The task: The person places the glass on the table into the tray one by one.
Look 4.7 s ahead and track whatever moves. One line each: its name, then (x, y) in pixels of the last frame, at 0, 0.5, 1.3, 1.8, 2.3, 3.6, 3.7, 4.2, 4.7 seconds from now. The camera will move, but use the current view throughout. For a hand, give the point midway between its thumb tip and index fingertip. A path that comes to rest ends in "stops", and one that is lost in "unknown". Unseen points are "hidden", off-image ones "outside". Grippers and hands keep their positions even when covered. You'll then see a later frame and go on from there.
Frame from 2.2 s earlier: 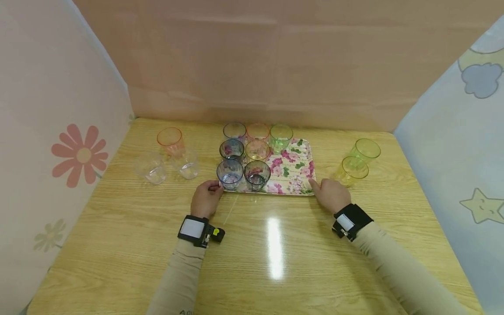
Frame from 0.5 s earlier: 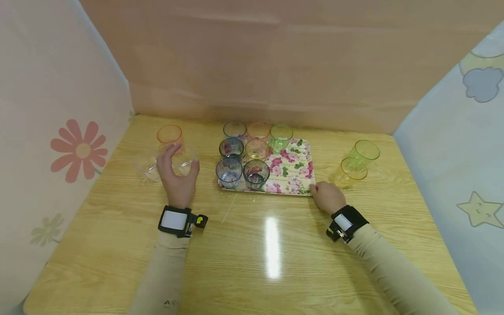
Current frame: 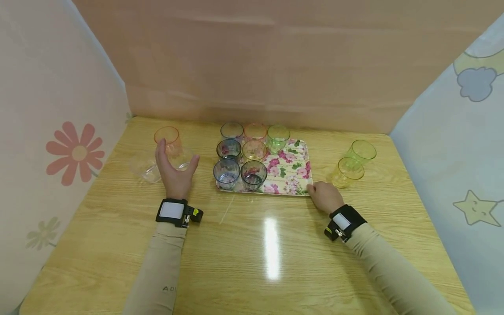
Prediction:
clear glass: (182, 162) (182, 162) (183, 162) (182, 162) (181, 159) (247, 174) (253, 178) (264, 182) (264, 182)
left hand: (182, 147) (183, 150) (184, 155) (183, 155) (183, 151) (253, 173) (260, 179) (270, 184) (259, 181)
right hand: (318, 193) (317, 193) (317, 193) (317, 193) (317, 193) (290, 158) (288, 159) (282, 168) (273, 180)

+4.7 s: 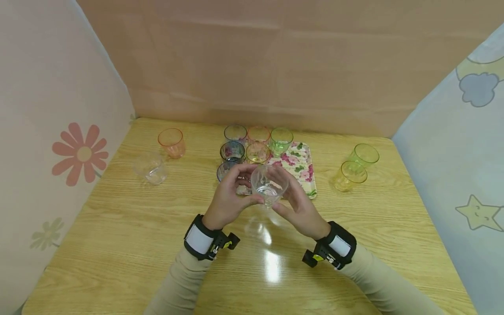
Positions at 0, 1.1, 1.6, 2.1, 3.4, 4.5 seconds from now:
clear glass: (269, 185) (286, 178) (295, 170) (289, 168) (282, 161) (282, 159)
left hand: (264, 183) (210, 174) (221, 185) stops
right hand: (278, 183) (293, 177) (303, 170) (296, 168) (289, 161) (287, 162)

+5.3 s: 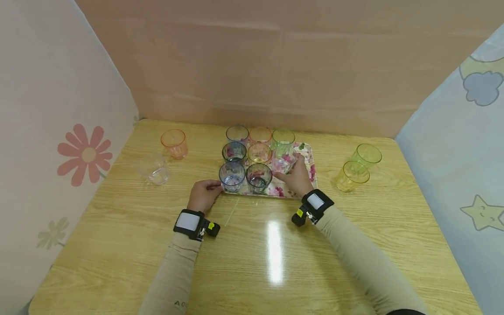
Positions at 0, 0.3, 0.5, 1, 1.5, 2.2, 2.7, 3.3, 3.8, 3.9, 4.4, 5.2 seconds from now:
left hand: (224, 187) (224, 187) (223, 186) (223, 187) (223, 187) (223, 186) (218, 178) (157, 141) (120, 151) (124, 154) (147, 162) (154, 165)
right hand: (290, 163) (304, 166) (313, 166) (321, 181) (322, 198) stops

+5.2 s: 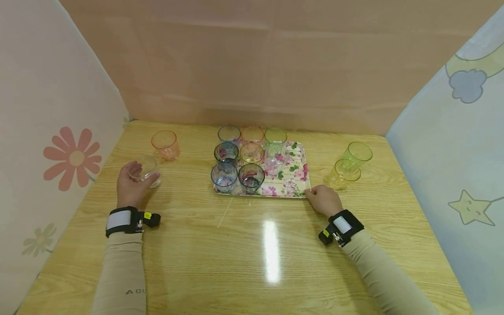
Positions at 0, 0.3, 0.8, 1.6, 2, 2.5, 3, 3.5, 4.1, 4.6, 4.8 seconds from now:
clear glass: (146, 172) (150, 173) (152, 169) (189, 171) (226, 179) (268, 193) (272, 195) (269, 196) (286, 190) (291, 182) (289, 180)
left hand: (145, 167) (150, 166) (153, 162) (194, 166) (225, 180) (266, 196) (269, 194) (259, 192) (203, 166) (212, 183) (216, 185)
right hand: (316, 198) (316, 198) (316, 197) (315, 185) (305, 176) (290, 166) (284, 174) (273, 192) (291, 190) (296, 182) (294, 181)

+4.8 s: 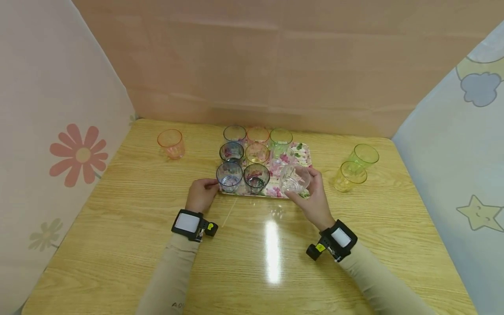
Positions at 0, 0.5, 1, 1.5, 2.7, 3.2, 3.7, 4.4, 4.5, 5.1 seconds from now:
clear glass: (295, 181) (289, 179) (284, 181) stops
left hand: (220, 184) (221, 185) (221, 185) (221, 185) (221, 186) (220, 186) (214, 176) (154, 128) (153, 132) (167, 141)
right hand: (300, 182) (294, 181) (289, 182) (286, 182) (321, 181) (319, 197) stops

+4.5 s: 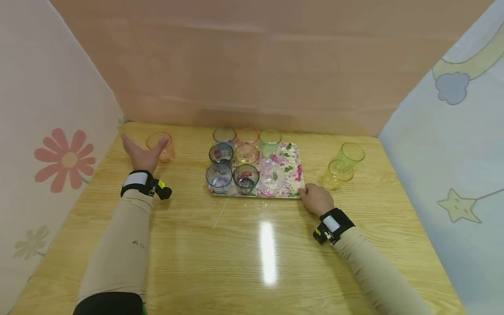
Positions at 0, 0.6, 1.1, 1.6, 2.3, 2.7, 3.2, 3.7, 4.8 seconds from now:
orange translucent glass: (161, 147) (161, 146) (163, 146) (164, 150) (177, 153) (197, 163) (219, 176) (264, 194) (272, 198)
left hand: (142, 135) (156, 143) (160, 143) (160, 143) (175, 147) (199, 159) (223, 175) (263, 195) (266, 194)
right hand: (308, 195) (308, 195) (308, 195) (308, 195) (308, 195) (308, 195) (314, 179) (304, 163) (280, 190)

